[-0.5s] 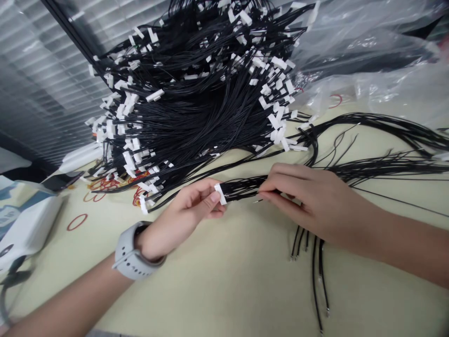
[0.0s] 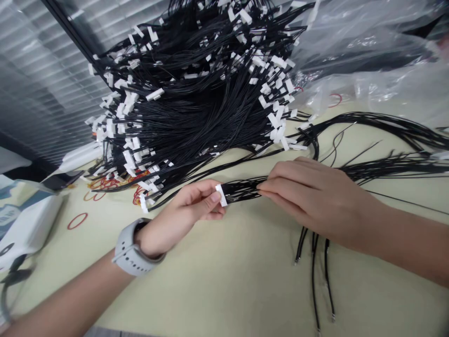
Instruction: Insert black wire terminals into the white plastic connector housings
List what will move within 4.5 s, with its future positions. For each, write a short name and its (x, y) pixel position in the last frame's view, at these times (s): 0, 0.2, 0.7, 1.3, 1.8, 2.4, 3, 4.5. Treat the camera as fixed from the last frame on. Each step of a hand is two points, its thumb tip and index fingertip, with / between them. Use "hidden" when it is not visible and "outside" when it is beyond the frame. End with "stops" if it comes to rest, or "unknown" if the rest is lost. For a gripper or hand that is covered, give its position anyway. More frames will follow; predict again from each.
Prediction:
black wire harness with wide white connector: (243, 190) (243, 192) (244, 200) (242, 202) (242, 205) (245, 202) (244, 208) (245, 209)
bunch of loose black wires: (354, 178) (357, 179) (365, 183) (360, 189) (363, 195) (375, 190) (366, 196) (369, 195)
left hand: (225, 194)/(225, 204) (226, 196)/(227, 207) (229, 202)/(227, 213) (228, 201)/(226, 213) (234, 205)/(236, 213) (233, 204)/(237, 210) (236, 208)/(241, 216) (237, 213)/(239, 221)
right hand: (274, 189)/(266, 196) (274, 192)/(267, 200) (278, 205)/(266, 206) (269, 210)/(263, 216) (261, 208)/(258, 212) (272, 205)/(263, 210) (269, 209)/(260, 216) (270, 211)/(260, 218)

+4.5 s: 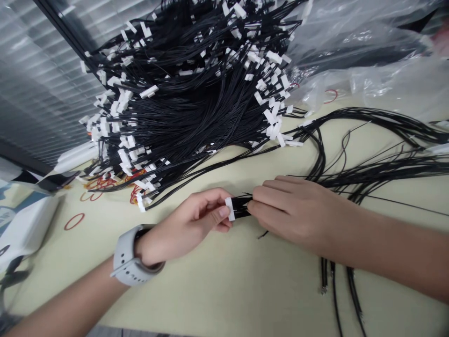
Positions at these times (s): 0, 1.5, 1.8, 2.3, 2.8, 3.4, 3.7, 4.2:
black wire harness with wide white connector: (241, 206) (244, 190) (242, 186) (238, 187) (241, 190) stops
bunch of loose black wires: (361, 189) (345, 174) (342, 171) (333, 174) (336, 176) (331, 180) stops
left hand: (233, 210)/(235, 218) (223, 194)/(220, 203) (222, 191)/(218, 203) (223, 191)/(222, 200) (226, 195)/(227, 201) (226, 194)/(224, 203) (227, 196)/(228, 203) (227, 196)/(229, 204)
right hand: (266, 208)/(256, 214) (296, 221)/(280, 211) (275, 200)/(279, 211) (259, 194)/(254, 203) (264, 201)/(261, 214) (266, 196)/(258, 202) (257, 194)/(255, 203) (258, 195)/(256, 204)

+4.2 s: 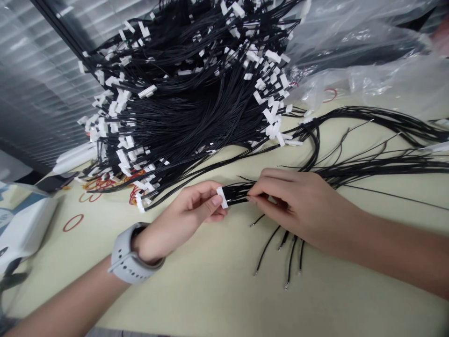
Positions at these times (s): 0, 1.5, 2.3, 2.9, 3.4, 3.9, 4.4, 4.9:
black wire harness with wide white connector: (239, 192) (243, 191) (237, 196) (237, 197) (238, 199) (237, 198) (237, 202) (275, 158)
bunch of loose black wires: (335, 181) (353, 168) (336, 184) (334, 185) (333, 185) (335, 184) (337, 184) (409, 170)
left hand: (226, 196)/(229, 204) (229, 194)/(228, 203) (232, 198)/(235, 204) (232, 199)/(235, 207) (230, 201)/(235, 210) (230, 203)/(236, 210) (233, 204)/(237, 212) (247, 202)/(244, 178)
right hand: (258, 194)/(256, 203) (265, 204)/(265, 206) (265, 205)/(249, 205) (266, 205)/(250, 211) (265, 201)/(248, 206) (260, 197)/(249, 210) (253, 207)/(242, 211) (255, 176)/(258, 180)

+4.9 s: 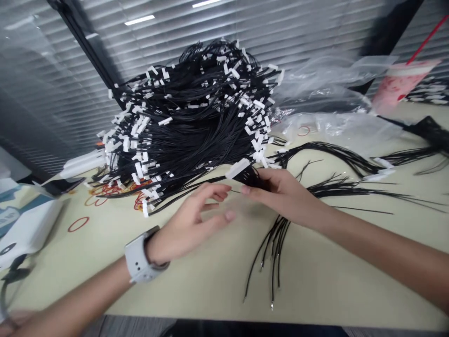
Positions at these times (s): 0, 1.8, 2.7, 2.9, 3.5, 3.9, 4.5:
bunch of loose black wires: (323, 190) (321, 202) (314, 201) stops
single black wire: hidden hidden hidden hidden (238, 150) (229, 115) (261, 79)
left hand: (234, 206)/(234, 190) (274, 211)/(270, 198) (363, 142)/(319, 109) (315, 152)/(303, 167) (251, 143)/(265, 160) (247, 97)/(263, 115) (288, 50)/(261, 113)

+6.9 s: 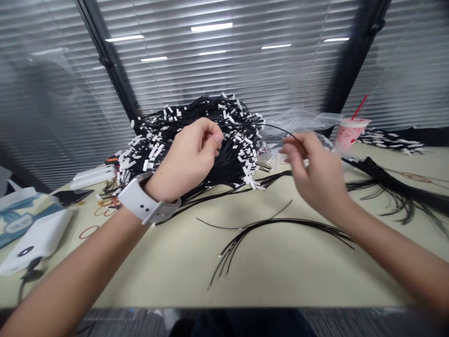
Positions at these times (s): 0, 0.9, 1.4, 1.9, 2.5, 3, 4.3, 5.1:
bunch of loose black wires: (281, 221) (275, 218) (275, 231) (265, 232) (276, 216) (268, 209) (271, 207) (271, 207)
black wire harness with small white connectors: (284, 175) (301, 175) (282, 160) (265, 190) (264, 185) (264, 187) stops
left hand: (217, 138)/(220, 144) (236, 228)/(233, 231) (241, 240)/(239, 241) (220, 205)/(221, 207) stops
right hand: (284, 151)/(286, 139) (261, 182)/(261, 179) (288, 156)/(280, 154) (233, 198)/(230, 203) (246, 220)/(242, 227) (242, 212)/(241, 218) (238, 205)/(235, 209) (239, 210)/(238, 214)

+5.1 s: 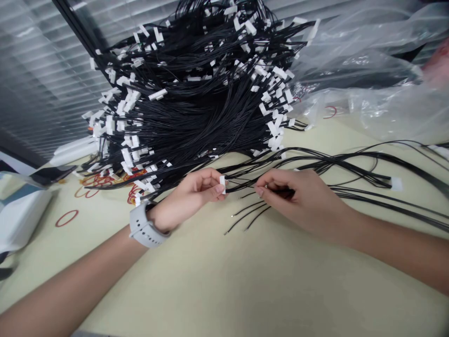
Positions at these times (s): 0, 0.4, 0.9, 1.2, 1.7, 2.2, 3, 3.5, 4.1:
bunch of loose black wires: (344, 193) (345, 192) (352, 192) (352, 192) (353, 192) (354, 192) (366, 194) (385, 198) (359, 198)
black wire harness with small white connectors: (312, 155) (312, 155) (314, 154) (314, 154) (317, 161) (317, 162) (324, 161) (320, 160) (319, 160)
left hand: (228, 186)/(227, 187) (231, 187)/(228, 189) (231, 189)/(228, 190) (231, 189)/(228, 190) (232, 191)/(228, 192) (232, 192)/(227, 192) (243, 196)/(241, 198) (239, 194)/(238, 195) (246, 201)/(243, 201)
right hand: (262, 191)/(259, 197) (267, 192)/(262, 196) (272, 190)/(270, 194) (270, 190)/(266, 194) (272, 190)/(269, 194) (269, 191)/(265, 195) (255, 198)/(253, 195) (270, 183)/(259, 185) (265, 193)/(254, 182)

